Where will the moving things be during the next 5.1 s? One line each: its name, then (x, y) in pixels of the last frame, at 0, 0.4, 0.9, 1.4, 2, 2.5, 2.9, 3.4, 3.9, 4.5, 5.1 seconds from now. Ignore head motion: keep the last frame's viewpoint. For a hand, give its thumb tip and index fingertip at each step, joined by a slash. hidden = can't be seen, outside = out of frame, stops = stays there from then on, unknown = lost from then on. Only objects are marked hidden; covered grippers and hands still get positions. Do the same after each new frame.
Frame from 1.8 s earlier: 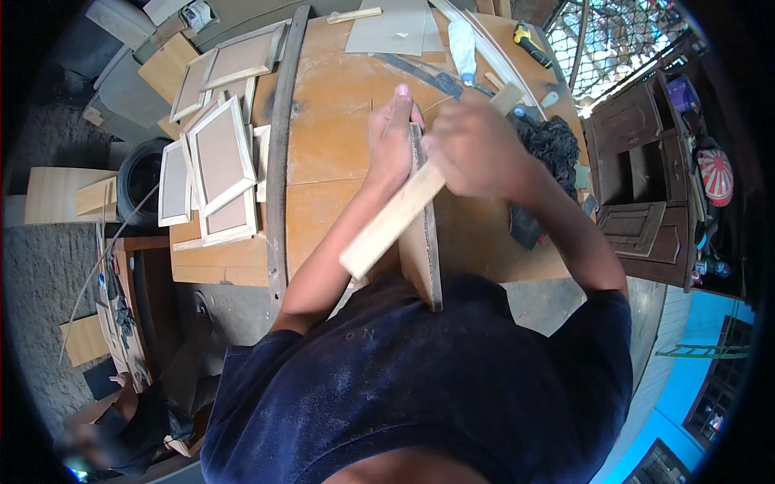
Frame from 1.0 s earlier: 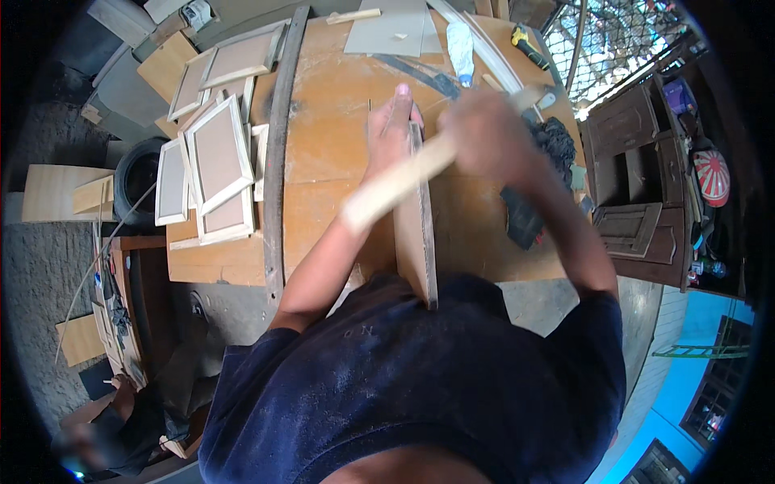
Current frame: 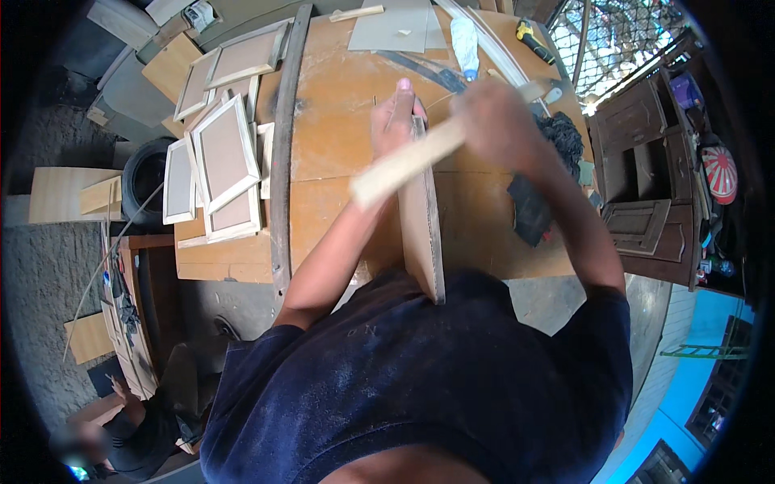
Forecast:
long wooden sanding stick: (443, 139) (437, 157) (453, 134) (457, 127) (448, 141) (455, 152) (442, 193) (444, 185) (451, 172) (442, 201) (442, 208)
right hand: (450, 125)/(459, 128) (447, 127)/(459, 132) (456, 119)/(469, 127) (457, 116)/(470, 129) (450, 123)/(460, 131) (463, 141)/(472, 147) (451, 153)/(464, 161) (450, 157)/(464, 165) (452, 156)/(465, 162) (453, 163)/(464, 166) (455, 158)/(470, 172)

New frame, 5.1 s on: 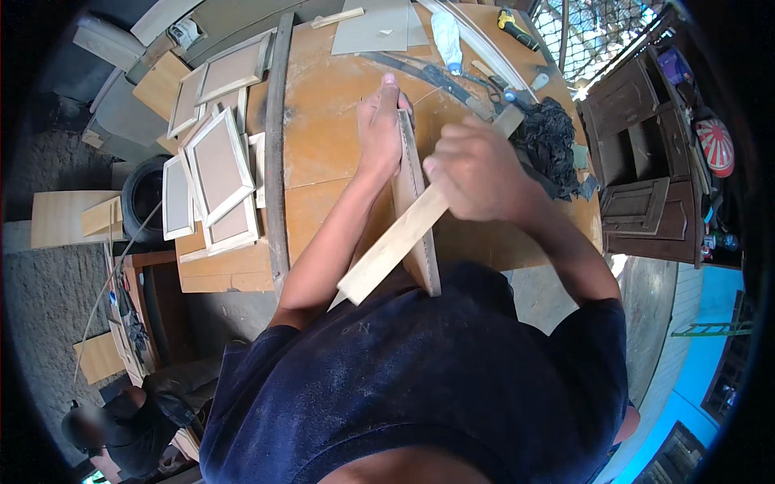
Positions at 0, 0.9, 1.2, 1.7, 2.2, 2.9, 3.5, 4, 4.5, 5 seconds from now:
long wooden sanding stick: (432, 203) (431, 153) (436, 137) (425, 145) (426, 148) (429, 165) (439, 111) (429, 104) (418, 132) (422, 133)
left hand: (388, 73)/(406, 112) (394, 83)/(410, 119) (394, 79)/(416, 117) (394, 82)/(412, 118) (392, 85)/(406, 121) (384, 84)/(403, 117) (386, 80)/(409, 114) (379, 82)/(398, 117) (378, 86)/(400, 118) (387, 76)/(410, 109)
right hand: (441, 151)/(458, 164) (441, 114)/(448, 108) (437, 106)/(448, 111) (434, 103)/(447, 113) (436, 97)/(452, 109) (435, 113)/(451, 122) (444, 115)/(448, 114) (427, 94)/(442, 101) (428, 88)/(439, 86) (420, 107)/(429, 106)

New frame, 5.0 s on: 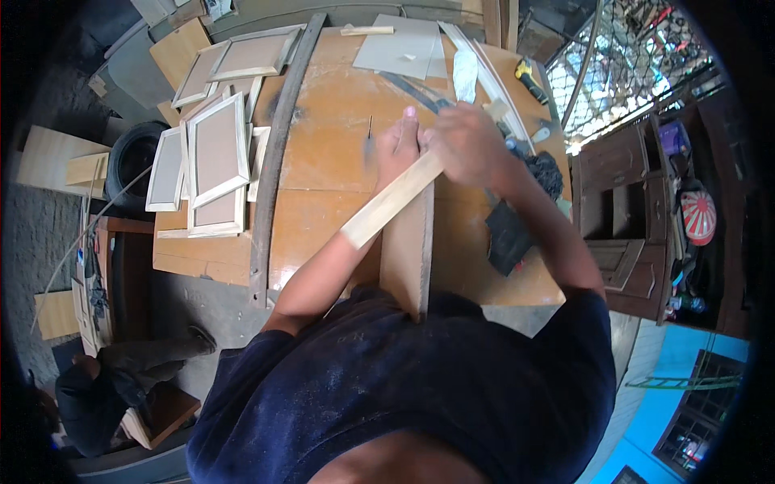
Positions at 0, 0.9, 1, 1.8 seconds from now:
long wooden sanding stick: (426, 168) (441, 138) (447, 133) (430, 163)
right hand: (431, 144)/(439, 145) (438, 138)/(448, 139) (444, 129)/(454, 131) (444, 131)/(451, 133)

